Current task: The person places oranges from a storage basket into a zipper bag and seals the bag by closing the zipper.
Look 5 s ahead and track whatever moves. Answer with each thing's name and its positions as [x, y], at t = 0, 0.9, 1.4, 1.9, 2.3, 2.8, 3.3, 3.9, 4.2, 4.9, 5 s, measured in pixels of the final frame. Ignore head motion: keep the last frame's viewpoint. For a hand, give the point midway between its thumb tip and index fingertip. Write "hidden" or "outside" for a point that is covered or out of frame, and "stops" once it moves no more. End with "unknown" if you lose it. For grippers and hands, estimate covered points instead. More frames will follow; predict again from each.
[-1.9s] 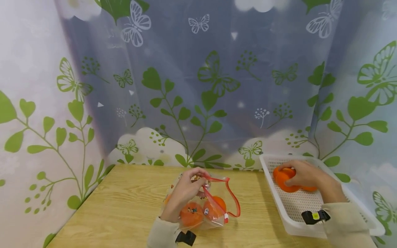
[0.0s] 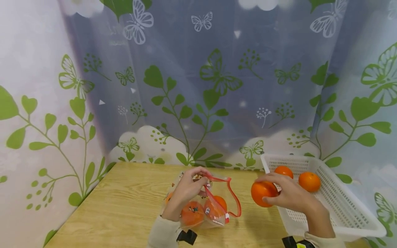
orange: [264, 193] [257, 193] [253, 193] [249, 193] [244, 193] [238, 193] [230, 195] [223, 191] [220, 190] [214, 191] [212, 191]
right hand: [255, 187] [249, 188] [246, 188] [242, 188] [238, 189] [233, 189] [225, 192] [218, 188] stops

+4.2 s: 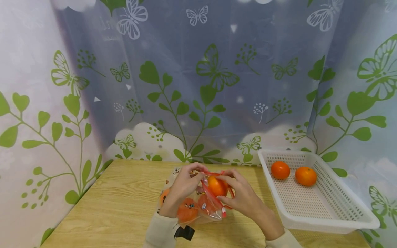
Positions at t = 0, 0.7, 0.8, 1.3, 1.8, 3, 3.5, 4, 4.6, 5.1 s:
orange: [217, 187] [211, 187] [210, 188] [206, 188] [196, 189] hidden hidden hidden hidden hidden
left hand: [208, 170] [206, 169] [206, 169] [203, 166] [195, 162] [195, 160] [195, 160] stops
right hand: [216, 184] [215, 187] [215, 187] [221, 183] [226, 180] [239, 173] [252, 165] [263, 162] [271, 164] [284, 165]

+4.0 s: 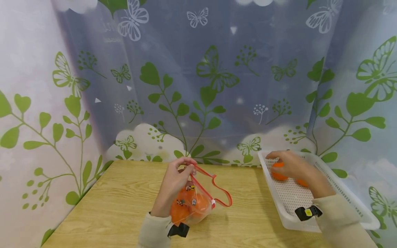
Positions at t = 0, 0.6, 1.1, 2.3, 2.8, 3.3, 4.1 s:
left hand: [196, 162] [197, 163] [198, 163] [208, 172] [211, 175] stops
right hand: [263, 163] [271, 165] [284, 166] [297, 170] [299, 173] [299, 173] [298, 178]

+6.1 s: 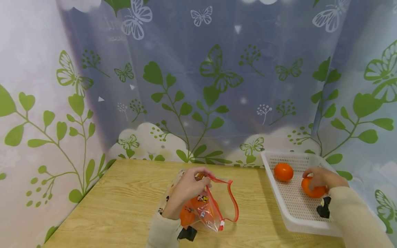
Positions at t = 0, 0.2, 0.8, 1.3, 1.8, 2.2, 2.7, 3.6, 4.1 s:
orange: [314, 187] [311, 186] [298, 181] [295, 178] [286, 178] [273, 184] [263, 190] [249, 194] [237, 200]
right hand: [302, 180] [298, 180] [289, 176] [286, 174] [277, 175] [263, 181] [256, 186] [242, 192] [232, 196]

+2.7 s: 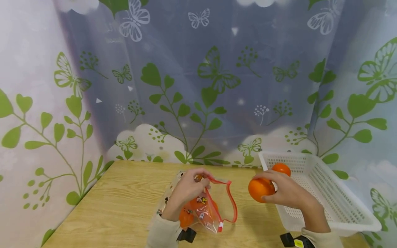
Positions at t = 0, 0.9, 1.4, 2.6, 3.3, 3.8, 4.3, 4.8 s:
orange: [261, 189] [247, 194] [235, 200] [217, 198] hidden hidden hidden hidden
right hand: [254, 186] [240, 192] [230, 196] [212, 194] [212, 193] [218, 191] [224, 190] [231, 184]

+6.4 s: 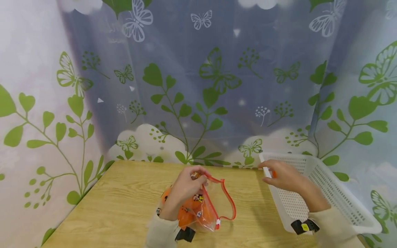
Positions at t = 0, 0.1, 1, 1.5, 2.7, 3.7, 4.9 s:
orange: [277, 173] [277, 173] [277, 173] [281, 174] [281, 175] [286, 184] [288, 185]
right hand: [255, 172] [258, 171] [273, 168] [277, 169] [276, 171] [275, 181] [278, 180]

